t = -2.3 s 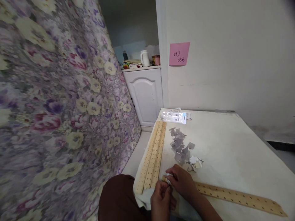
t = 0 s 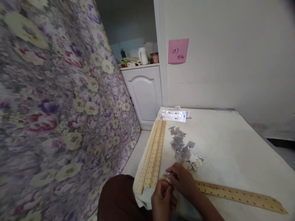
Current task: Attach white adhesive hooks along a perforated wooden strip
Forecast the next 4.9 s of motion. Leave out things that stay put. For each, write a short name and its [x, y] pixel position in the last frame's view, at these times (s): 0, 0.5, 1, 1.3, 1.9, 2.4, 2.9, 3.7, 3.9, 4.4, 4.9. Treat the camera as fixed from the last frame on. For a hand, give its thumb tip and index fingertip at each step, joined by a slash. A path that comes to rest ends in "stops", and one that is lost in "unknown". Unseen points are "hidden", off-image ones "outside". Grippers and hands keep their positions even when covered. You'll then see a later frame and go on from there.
white adhesive hook: hidden hidden hidden hidden [193, 165] [194, 169] [186, 181] [191, 197] [190, 190] [186, 182] [185, 181]
left hand: [171, 184]/[169, 190] [172, 184]/[169, 190] [171, 186]/[169, 189] [172, 186]/[168, 188] [172, 186]/[167, 187] [184, 195]/[182, 196] [187, 185]/[186, 186] [190, 192]/[191, 200] [189, 192]/[191, 198] [187, 188]/[187, 192] [189, 192]/[184, 191]
right hand: [171, 176]/[167, 174] [170, 176]/[168, 172] [170, 177]/[168, 171] [175, 170]/[172, 169] [197, 169]/[197, 169] [197, 170]/[197, 174] [190, 186]/[190, 188] [189, 189]/[191, 191] [190, 184]/[191, 187] [189, 177]/[188, 179] [188, 176]/[187, 178]

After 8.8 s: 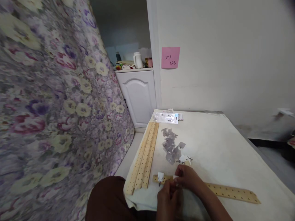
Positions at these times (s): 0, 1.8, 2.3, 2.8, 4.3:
white adhesive hook: [176, 179] [173, 173] stops
white adhesive hook: hidden hidden [189, 158] [198, 170] [199, 199]
left hand: [178, 191]/[179, 188] [177, 196]/[175, 199] unknown
right hand: [179, 182]/[178, 178] [193, 180]/[190, 173] [194, 160]/[193, 161] [204, 169]/[202, 170] [201, 192]/[198, 191]

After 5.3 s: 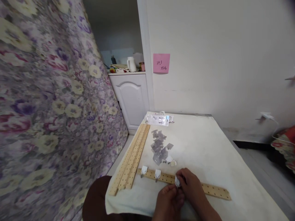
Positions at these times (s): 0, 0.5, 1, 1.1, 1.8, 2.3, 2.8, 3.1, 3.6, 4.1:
white adhesive hook: [177, 182] [173, 180] [172, 180] [172, 181] [172, 180] [172, 180] [172, 180] stops
left hand: [179, 188]/[177, 187] [176, 188]/[171, 187] [175, 188]/[171, 186] [175, 187]/[171, 186] [175, 188]/[171, 186] [176, 187]/[171, 186] [176, 187]/[171, 186] [176, 187]/[171, 186] [176, 189]/[171, 188] [176, 190]/[170, 189]
right hand: [180, 177]/[177, 179] [176, 175]/[173, 177] [175, 175]/[172, 177] [175, 175]/[172, 177] [174, 175]/[171, 176] [174, 176]/[171, 175] [174, 176]/[172, 175] [175, 177]/[173, 176] [174, 178]/[175, 176] [180, 166]/[179, 164]

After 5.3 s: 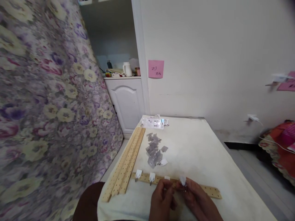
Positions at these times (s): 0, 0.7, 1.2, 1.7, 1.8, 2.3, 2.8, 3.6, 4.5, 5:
white adhesive hook: hidden [183, 198] [186, 191] [183, 184] stops
left hand: [175, 185]/[174, 187] [182, 194]/[179, 200] [183, 193]/[186, 203] [187, 187]/[188, 195] [187, 186]/[188, 195] [187, 184]/[189, 195] [187, 185]/[189, 195] [186, 185]/[187, 196] [187, 188]/[188, 197] [187, 188]/[186, 194]

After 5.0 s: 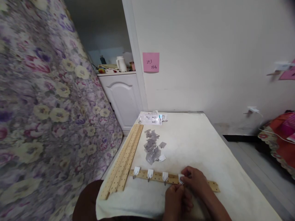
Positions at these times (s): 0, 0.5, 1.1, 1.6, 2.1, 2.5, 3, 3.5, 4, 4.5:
white adhesive hook: [162, 158] [162, 158] [162, 158] [162, 158] [165, 158] [181, 156] [187, 171] [191, 178] [200, 182] [198, 181]
right hand: [184, 178]/[184, 177] [184, 180]/[184, 175] [190, 166]/[189, 164] [170, 162]/[164, 156] [169, 161]/[166, 157] [185, 160]/[182, 157] [189, 175]/[187, 169] [194, 184]/[190, 176] [202, 180]/[198, 179] [201, 176]/[196, 177]

